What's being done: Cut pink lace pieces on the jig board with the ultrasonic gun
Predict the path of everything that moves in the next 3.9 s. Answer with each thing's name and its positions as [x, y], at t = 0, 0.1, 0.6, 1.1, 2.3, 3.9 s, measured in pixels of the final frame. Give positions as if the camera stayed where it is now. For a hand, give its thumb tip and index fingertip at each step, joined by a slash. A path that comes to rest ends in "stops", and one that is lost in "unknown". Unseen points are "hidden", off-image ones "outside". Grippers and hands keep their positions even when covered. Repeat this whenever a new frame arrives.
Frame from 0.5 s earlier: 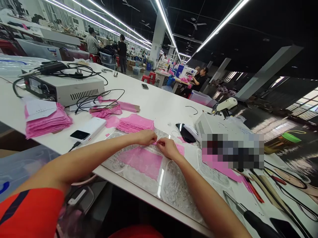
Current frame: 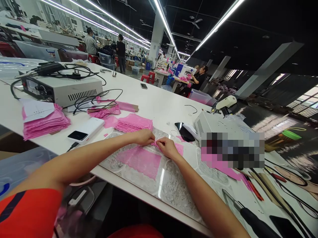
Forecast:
pink lace piece: [169, 147] [169, 147] [169, 148] [167, 147] [201, 178] [200, 184]
left hand: [155, 144]/[154, 142] [155, 144]/[153, 142] [157, 143]/[153, 142] [155, 143]/[154, 139] [191, 179]/[185, 178] [207, 157]/[205, 153]
right hand: [158, 143]/[155, 145] [158, 142]/[155, 144] [155, 143]/[154, 142] [159, 140]/[158, 142] [222, 193]/[215, 190] [231, 173]/[224, 172]

